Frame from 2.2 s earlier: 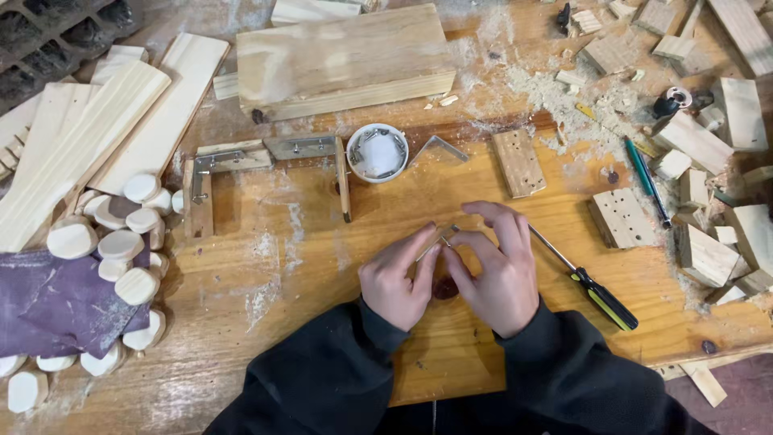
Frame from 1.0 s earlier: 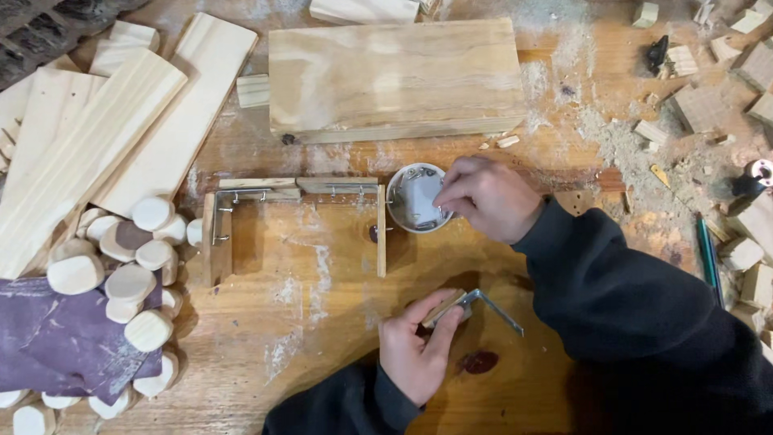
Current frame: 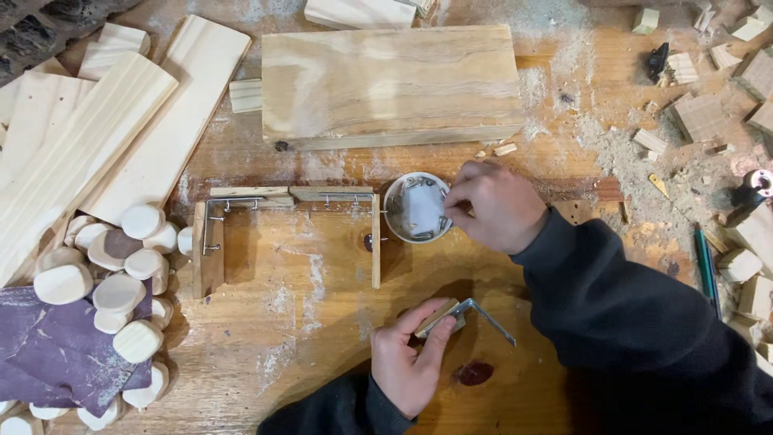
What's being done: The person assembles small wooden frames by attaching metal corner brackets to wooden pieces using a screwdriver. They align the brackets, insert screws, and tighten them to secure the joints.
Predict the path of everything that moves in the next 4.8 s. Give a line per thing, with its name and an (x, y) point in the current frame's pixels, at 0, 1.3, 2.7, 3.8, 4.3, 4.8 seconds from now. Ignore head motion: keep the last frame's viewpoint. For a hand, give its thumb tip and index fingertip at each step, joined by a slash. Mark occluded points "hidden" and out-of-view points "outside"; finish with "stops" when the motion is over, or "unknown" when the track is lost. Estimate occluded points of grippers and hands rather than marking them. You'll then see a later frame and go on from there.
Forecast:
black and yellow screwdriver: (628, 388) (628, 388) (628, 388) (612, 373) (607, 369) (546, 386)
metal corner bracket: (470, 303) (468, 302) (488, 324) (559, 335) (549, 326) (516, 325)
small drilled wooden piece: (438, 319) (436, 318) (455, 338) (522, 341) (515, 340) (481, 339)
small silver screw: hidden hidden hidden hidden (535, 335) (503, 335)
left hand: (449, 320)/(448, 301) (448, 320)/(449, 302) (469, 342)/(466, 320) (537, 350)/(533, 326) (525, 344)/(521, 322) (494, 339)/(492, 320)
right hand: (449, 209)/(448, 211) (447, 214)/(436, 204) (488, 359)/(483, 350) (648, 403)/(639, 410) (646, 410)/(657, 396) (576, 433)/(580, 419)

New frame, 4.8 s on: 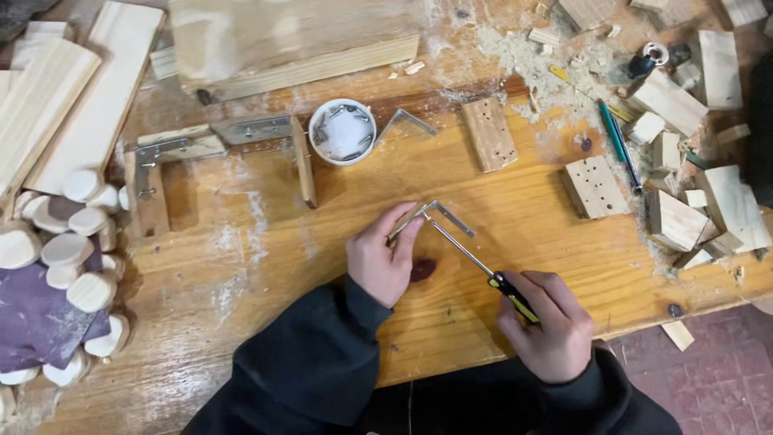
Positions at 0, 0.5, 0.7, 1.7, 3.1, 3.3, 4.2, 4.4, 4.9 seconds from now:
black and yellow screwdriver: (495, 279) (473, 280) (474, 281) (472, 279) (468, 276) (472, 273) (536, 237) stops
metal corner bracket: (435, 204) (415, 205) (414, 209) (416, 212) (413, 211) (416, 212) (438, 232) (442, 240) (434, 221)
small drilled wooden piece: (407, 225) (388, 229) (387, 231) (389, 235) (390, 229) (393, 229) (417, 258) (416, 264) (412, 243)
small silver screw: (425, 216) (407, 218) (406, 222) (406, 223) (404, 223) (405, 222) (429, 233) (434, 241) (429, 223)
left hand: (417, 221)/(414, 206) (400, 228)/(395, 209) (396, 232)/(394, 213) (396, 235)/(398, 214) (395, 232)/(398, 210) (396, 234)/(399, 211) (417, 247)/(408, 193) (425, 257)/(414, 194) (401, 233)/(407, 214)
right hand: (510, 293)/(507, 276) (485, 289)/(483, 272) (478, 294)/(495, 283) (480, 289)/(481, 279) (459, 295)/(475, 270) (468, 283)/(471, 277) (499, 249)/(537, 209) (438, 255)/(430, 228) (435, 228)/(432, 212)

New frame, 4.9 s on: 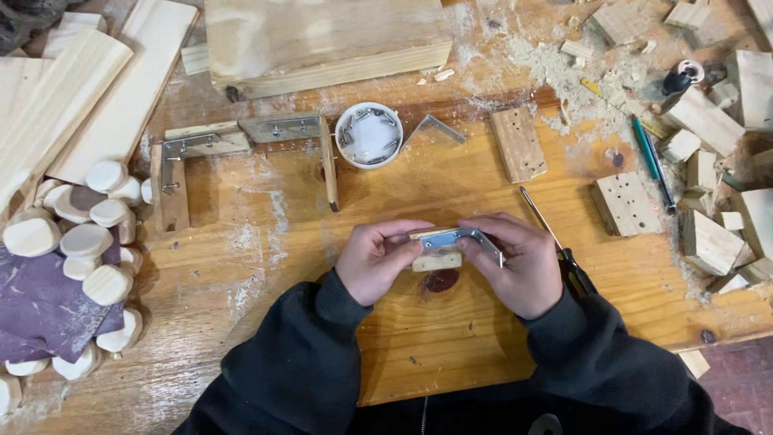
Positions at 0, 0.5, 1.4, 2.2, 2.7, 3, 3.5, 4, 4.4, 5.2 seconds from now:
metal corner bracket: (460, 233) (463, 236) (444, 213) (437, 206) (437, 206) (438, 207) (436, 205) (440, 196) (463, 210) (468, 207)
small drilled wooden piece: (436, 255) (439, 257) (421, 242) (416, 233) (416, 234) (417, 234) (417, 232) (422, 229) (430, 244) (439, 229)
small silver screw: (454, 236) (459, 237) (434, 216) (427, 211) (427, 211) (428, 212) (426, 210) (431, 202) hidden hidden
left hand: (424, 244)/(430, 224) (425, 245)/(432, 228) (406, 233)/(409, 219) (399, 232)/(412, 222) (399, 231)/(411, 225) (399, 231)/(409, 223) (398, 229)/(408, 221) (402, 229)/(406, 209) (422, 242)/(429, 222) (425, 245)/(424, 224)
right hand: (462, 241)/(459, 224) (466, 240)/(461, 226) (485, 279)/(478, 254) (384, 155)/(380, 163) (390, 145)/(373, 152) (379, 133)/(362, 132) (383, 136)/(378, 142) (445, 147)/(437, 146) (439, 238)/(432, 237) (475, 284)/(467, 277)

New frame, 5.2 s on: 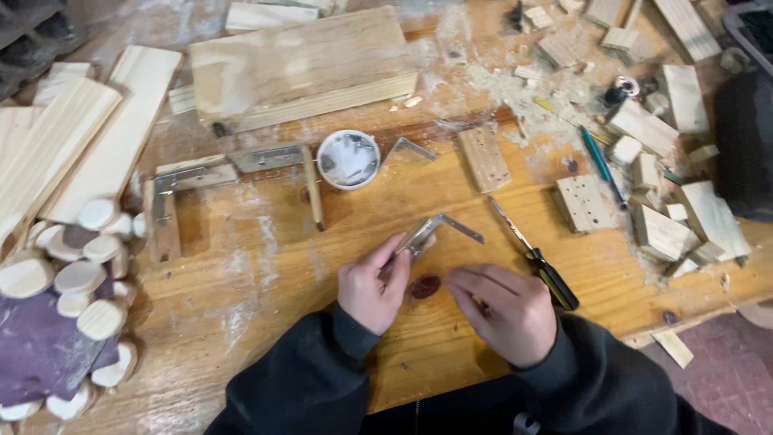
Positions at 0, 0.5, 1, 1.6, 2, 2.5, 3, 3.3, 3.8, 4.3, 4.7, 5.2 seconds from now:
black and yellow screwdriver: (536, 257) (549, 255) (537, 284) (489, 300) (490, 301) (490, 306) (489, 303) (494, 298) (486, 304) (486, 302) (488, 298) (490, 297)
right hand: (453, 285)/(445, 279) (536, 281)/(557, 256) (550, 295)/(538, 275) (490, 314)/(492, 293) (490, 313)/(495, 296) (495, 319)/(509, 311) (489, 324)/(509, 303) (508, 310)/(520, 303) (492, 315)/(492, 304) (493, 309)/(491, 306) (489, 310)/(500, 299) (491, 310)/(501, 303)

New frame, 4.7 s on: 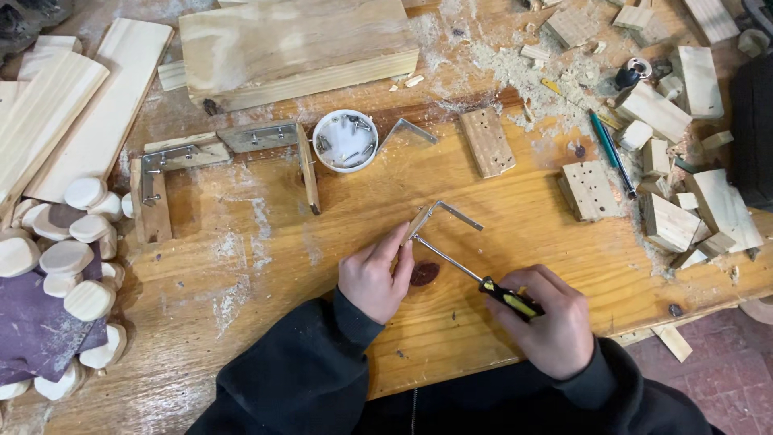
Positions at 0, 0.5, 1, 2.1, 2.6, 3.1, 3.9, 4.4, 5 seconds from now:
black and yellow screwdriver: (488, 286) (491, 285) (488, 289) (491, 283) (515, 299) (578, 242) hidden hidden (535, 194)
metal corner bracket: (440, 203) (440, 206) (441, 204) (440, 205) (440, 204) (441, 208) (430, 209) (420, 208) (398, 192)
small drilled wooden piece: (419, 222) (420, 224) (422, 222) (421, 224) (416, 228) (416, 231) (411, 235) (403, 232) (378, 220)
drilled rectangular wooden piece: (487, 143) (487, 143) (487, 143) (487, 143) (487, 143) (487, 143) (488, 130) (481, 152) (438, 201)
small silver screw: (415, 237) (416, 238) (417, 238) (416, 238) hidden hidden hidden hidden (362, 211)
left hand: (406, 244)/(405, 223) (406, 246)/(409, 223) (407, 246)/(409, 224) (408, 247)/(410, 223) (410, 241)/(407, 223) (403, 242)/(401, 223) (397, 238)/(393, 222) (386, 235)/(384, 221) (361, 215)/(361, 196)
right hand: (488, 298)/(500, 287) (490, 298)/(501, 291) (488, 301)/(499, 292) (490, 280)/(493, 303) (504, 310)/(505, 292) (566, 245)/(583, 232) (464, 161)/(513, 125) (483, 181)/(492, 133) (452, 220)/(434, 173)

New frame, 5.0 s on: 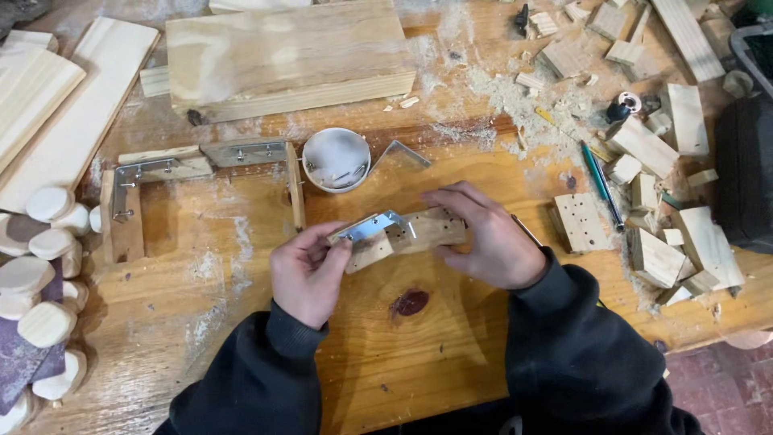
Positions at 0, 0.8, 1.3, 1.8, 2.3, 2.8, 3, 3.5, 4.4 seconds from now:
metal corner bracket: (386, 219) (383, 210) (387, 214) (386, 211) (392, 226) (391, 231) (392, 227) (371, 250) (368, 245)
small drilled wooden piece: (365, 247) (360, 243) (364, 245) (361, 245) (365, 251) (371, 252) (373, 254) (356, 286) (352, 286)
drilled rectangular wooden piece: (428, 230) (429, 237) (431, 243) (438, 231) (433, 230) (424, 230) (427, 227) (407, 247) (388, 257)
left hand: (347, 241)/(347, 221) (341, 241)/(343, 219) (345, 241)/(347, 221) (342, 241)/(344, 222) (353, 247)/(351, 233) (372, 254)/(364, 233) (400, 275)/(360, 216) (394, 263)/(369, 217) (374, 257)/(356, 220)
right hand: (441, 250)/(424, 201) (442, 255)/(448, 240) (449, 269)/(439, 224) (456, 206)/(446, 210) (444, 214)/(436, 208) (428, 229)/(425, 211) (433, 217)/(432, 201) (414, 253)/(408, 223) (417, 251)/(399, 229)

